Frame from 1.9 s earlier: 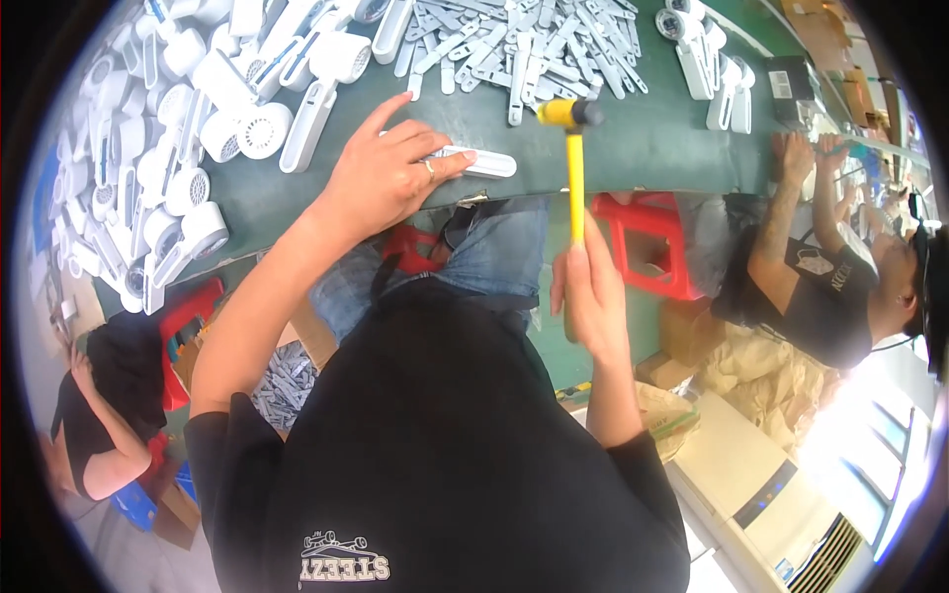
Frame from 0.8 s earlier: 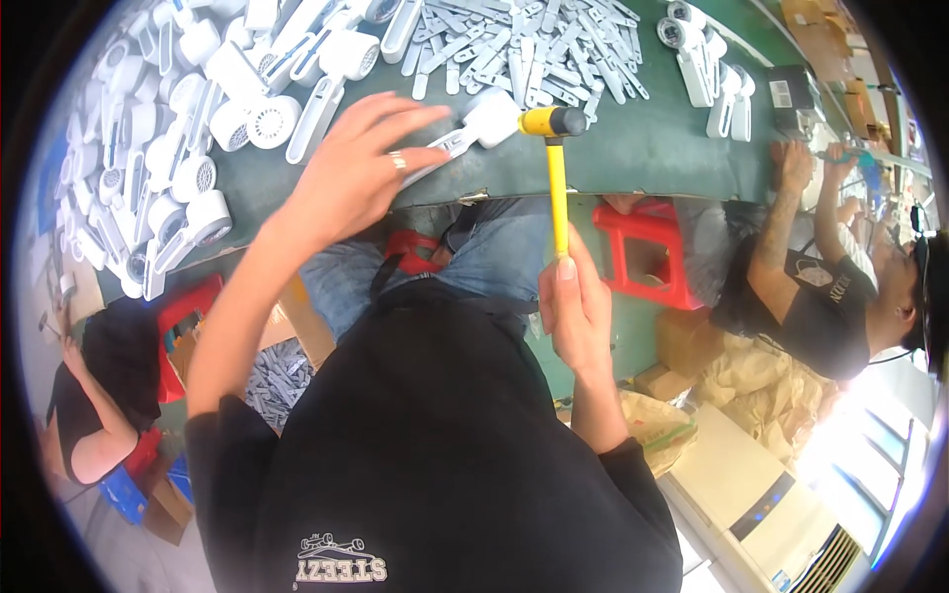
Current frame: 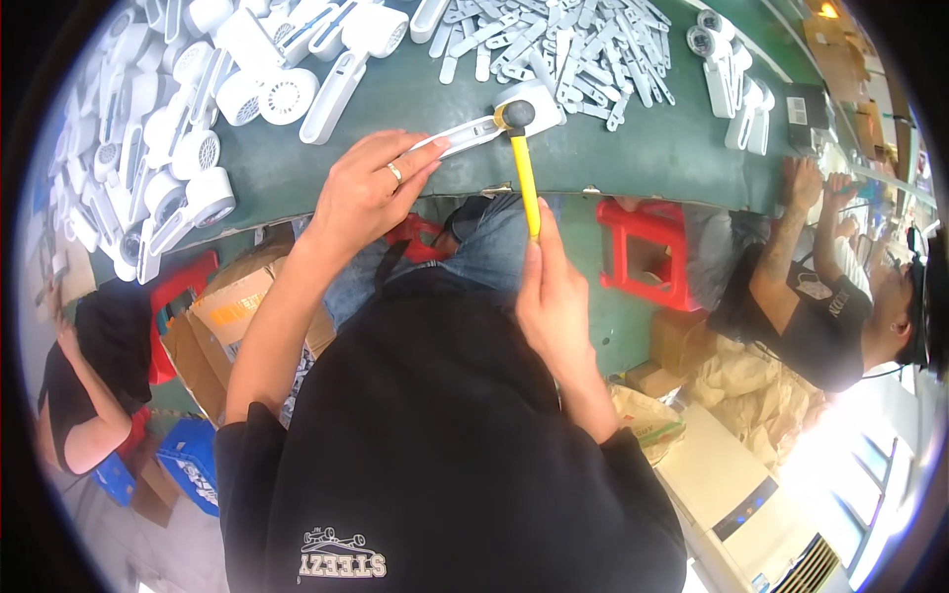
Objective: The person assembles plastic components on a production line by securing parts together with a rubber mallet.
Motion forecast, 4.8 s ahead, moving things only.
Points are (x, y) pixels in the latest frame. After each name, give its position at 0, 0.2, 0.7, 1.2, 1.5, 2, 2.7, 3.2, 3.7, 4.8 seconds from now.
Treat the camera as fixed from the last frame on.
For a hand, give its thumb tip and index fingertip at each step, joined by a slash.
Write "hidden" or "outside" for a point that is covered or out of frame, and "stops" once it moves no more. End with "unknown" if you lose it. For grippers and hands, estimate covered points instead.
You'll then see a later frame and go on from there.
yellow-handled rubber mallet: (525, 175) (527, 176) (490, 194) (569, 190) (560, 195) (580, 156) (555, 194) (527, 188) (671, 98) (761, 124)
white handheld fan body: (486, 129) (485, 130) (487, 127) (487, 114) (483, 112) (486, 111) (497, 131) (498, 129) (366, 157) hidden
left hand: (426, 164)/(442, 143) (427, 163)/(444, 142) (432, 168)/(403, 92) (428, 150)/(428, 125) (425, 141)/(426, 118) (422, 143)/(441, 121) (437, 166)/(455, 141) (442, 168)/(460, 142) (323, 227)/(313, 209) (125, 252)/(109, 233)
right hand: (535, 260)/(543, 217) (535, 260)/(545, 211) (513, 275)/(523, 220) (553, 262)/(558, 219) (547, 270)/(552, 225) (566, 232)/(569, 179) (529, 271)/(548, 219) (522, 262)/(539, 216) (628, 128)/(640, 109) (724, 133)/(740, 141)

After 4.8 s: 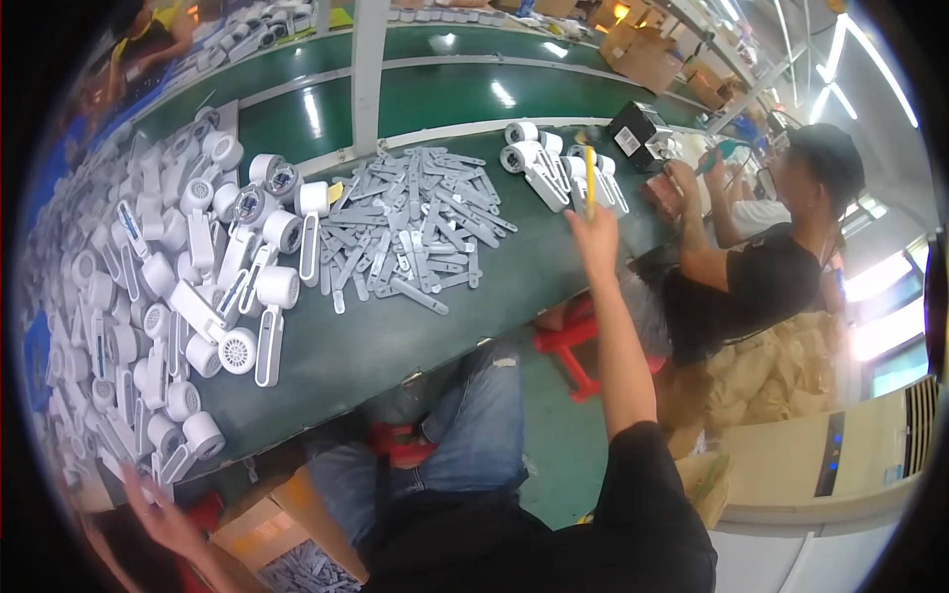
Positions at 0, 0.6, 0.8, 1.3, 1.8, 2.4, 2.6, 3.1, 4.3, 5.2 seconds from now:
yellow-handled rubber mallet: (590, 181) (461, 296) (438, 276) (497, 248) (512, 269) (416, 312) (406, 305) (428, 291) (461, 367) (405, 351)
white handheld fan body: (537, 178) (409, 336) (377, 354) (365, 363) (364, 360) (365, 364) (378, 361) (382, 357) (387, 353) (354, 337)
gray plastic cover strip: hidden hidden hidden (466, 261) (443, 326) (393, 352) (397, 351) (403, 350) (405, 348) (343, 356)
left hand: (143, 483)/(124, 465) (391, 379)/(384, 340) (395, 360)/(380, 330) (391, 280)/(385, 272) (380, 371)/(363, 337) (381, 371)/(357, 335) (383, 370)/(371, 359) (382, 367)/(388, 349) (386, 365)/(395, 352) (344, 385)/(338, 369)
right hand: (568, 214)/(585, 209) (470, 325)/(473, 302) (434, 325)/(431, 307) (471, 284)/(461, 280) (470, 321)/(461, 323) (417, 343)/(415, 336) (418, 344)/(417, 340) (416, 341)/(413, 344) (491, 413)/(482, 371) (430, 404)/(416, 358)

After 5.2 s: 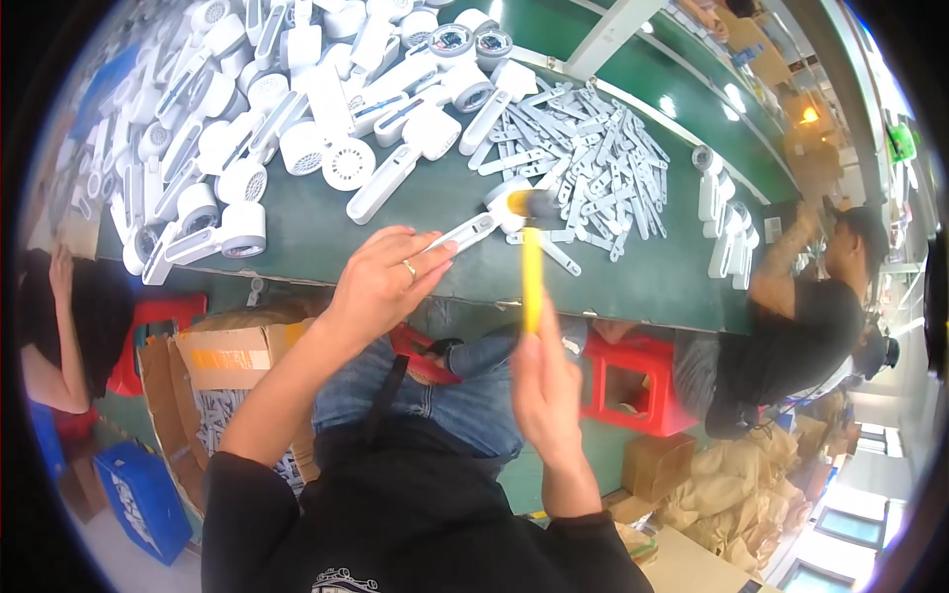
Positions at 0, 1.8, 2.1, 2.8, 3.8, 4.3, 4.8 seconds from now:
yellow-handled rubber mallet: (532, 274) (701, 287) (570, 268) (617, 261) (550, 229) (555, 224) (562, 240)
white handheld fan body: (480, 227) (101, 210) hidden hidden hidden hidden hidden
white handheld fan body: (725, 239) (633, 266) (489, 271) (454, 252) (455, 253) (472, 255) (471, 258)
gray plastic cover strip: hidden hidden hidden (543, 280) (489, 264) (501, 261) (494, 269)
left hand: (440, 266)/(449, 246) (104, 233)/(97, 235) (104, 223)/(93, 211) (519, 294)/(521, 258) (469, 276)/(470, 227) (470, 272)/(472, 251) (465, 276)/(467, 256)
right hand: (523, 341)/(538, 288) (658, 321)/(659, 309) (543, 320)/(551, 301) (551, 300)/(560, 296) (521, 275)/(517, 271) (523, 266)/(514, 268) (520, 276)/(513, 274)

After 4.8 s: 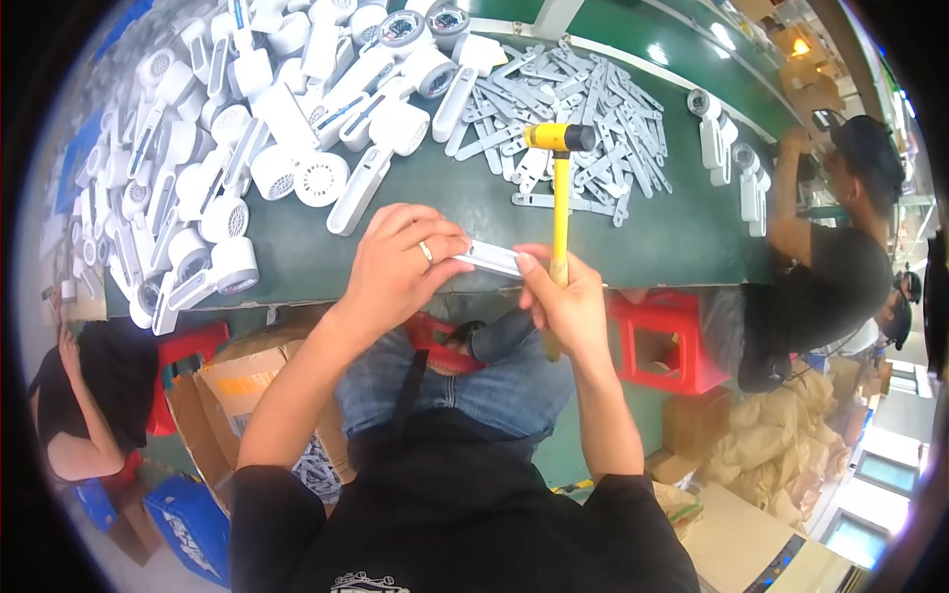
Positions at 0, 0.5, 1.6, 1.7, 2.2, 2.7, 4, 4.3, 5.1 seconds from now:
yellow-handled rubber mallet: (560, 215) (558, 208) (573, 320) (551, 319) (571, 296) (540, 254) (672, 200) (706, 196) (806, 220)
white handheld fan body: (463, 252) (472, 253) (476, 256) (477, 256) (472, 215) (464, 213) (185, 49) hidden hidden
white handheld fan body: (747, 179) (747, 179) (747, 179) (747, 179) (747, 179) (747, 179) (747, 179) (747, 179) (778, 192)
gray plastic cover strip: (492, 256) (497, 257) (502, 258) (500, 257) (449, 247) (448, 226) hidden hidden hidden
left hand: (464, 268)/(461, 249) (469, 266)/(491, 253) (466, 263)/(485, 252) (467, 265)/(485, 253) (438, 239)/(473, 234) (432, 255)/(439, 230) (169, 94)/(154, 85) (122, 94)/(113, 90) (333, 274)/(345, 238)
right hand: (521, 260)/(515, 257) (518, 255)/(512, 251) (562, 387)/(577, 332) (558, 382)/(572, 329) (576, 359)/(577, 311) (537, 332)/(545, 271) (664, 227)/(663, 205) (673, 218)/(698, 212) (768, 226)/(769, 234)

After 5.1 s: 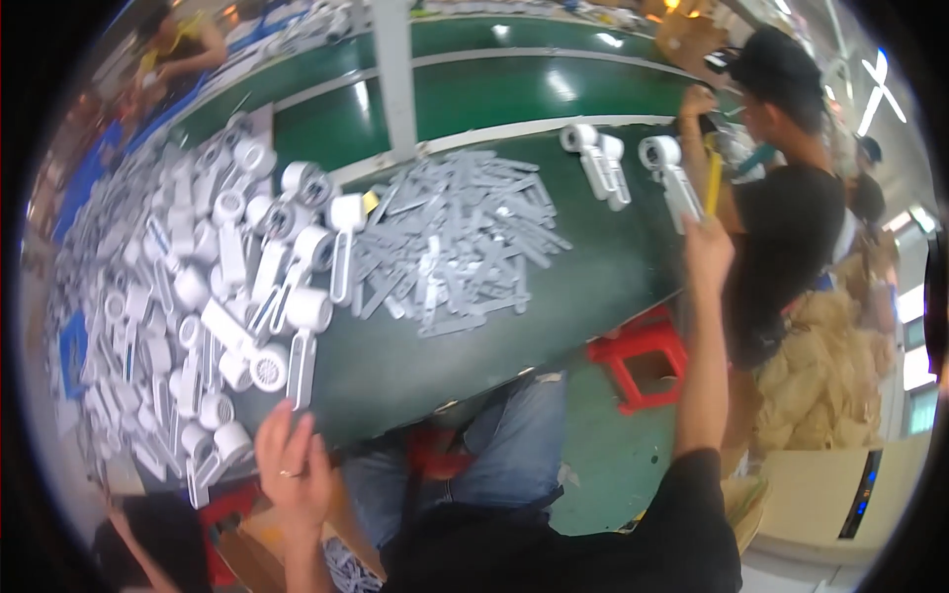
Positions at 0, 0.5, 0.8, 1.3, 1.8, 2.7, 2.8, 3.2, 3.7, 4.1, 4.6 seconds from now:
yellow-handled rubber mallet: (713, 185) (460, 338) (552, 270) (531, 297) (447, 322) (441, 323) (441, 322) (532, 304) (571, 370) (602, 397) (536, 277)
white handheld fan body: (672, 178) (418, 376) (419, 378) (406, 381) (411, 377) (408, 381) (407, 380) (407, 383) (401, 376) stops
gray plastic cover strip: hidden (515, 282) (515, 288) (466, 353) (434, 371) (434, 375) (433, 374) (487, 375) (439, 464) hidden hidden
left hand: (302, 441)/(297, 415) (421, 392)/(414, 363) (433, 334)/(432, 319) (420, 383)/(406, 350) (422, 387)/(406, 361) (425, 390)/(401, 359) (426, 389)/(400, 356) (432, 399)/(403, 348) (424, 445)/(432, 441) (375, 375)/(369, 362) (446, 457)/(445, 441)
right hand: (678, 216)/(685, 221) (474, 379)/(473, 340) (519, 316)/(515, 300) (493, 355)/(486, 348) (458, 366)/(463, 363) (461, 369)/(463, 365) (461, 368)/(464, 364) (511, 359)/(501, 368) (544, 408)/(530, 413) (573, 423)/(561, 428) (522, 338)/(541, 321)

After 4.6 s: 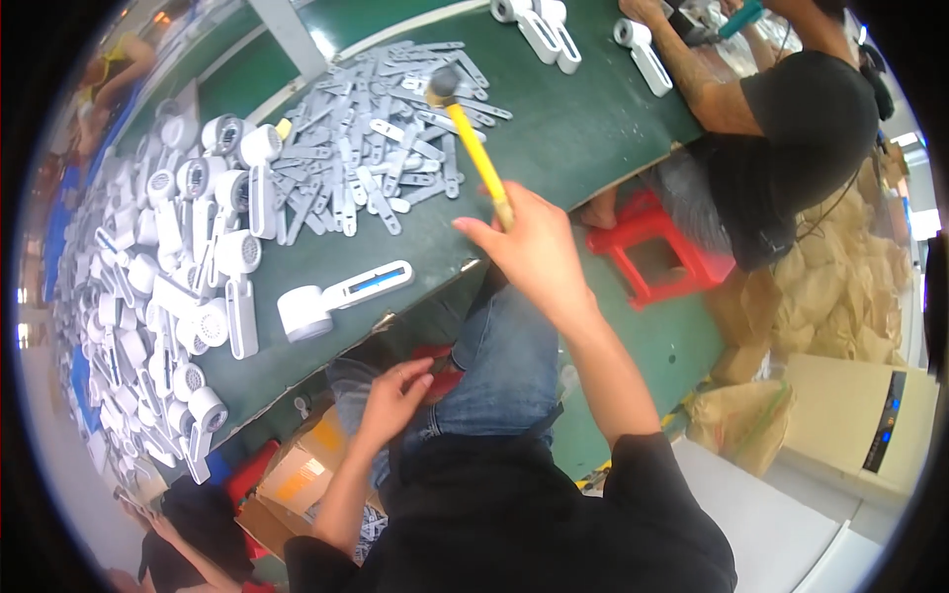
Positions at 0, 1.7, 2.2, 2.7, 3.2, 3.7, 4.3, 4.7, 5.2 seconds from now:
yellow-handled rubber mallet: (477, 153) (389, 221) (400, 205) (458, 227) (493, 290) (422, 304) (443, 157) (473, 153) (601, 57)
white handheld fan body: (338, 296) (350, 293) (356, 291) (359, 291) (364, 285) (350, 289) (184, 306) (97, 315) hidden
left hand: (426, 377)/(424, 359) (362, 304)/(339, 282) (363, 307)/(347, 289) (368, 301)/(378, 285) (368, 294)/(376, 280) (374, 297)/(316, 213) (157, 276)/(158, 266) (80, 326)/(86, 324) (107, 371)/(96, 356)
right hand: (471, 227)/(494, 203) (408, 269)/(408, 257) (405, 270)/(413, 267) (467, 288)/(462, 252) (502, 357)/(490, 299) (475, 354)/(456, 300) (467, 200)/(459, 171) (477, 189)/(473, 166) (558, 102)/(600, 102)

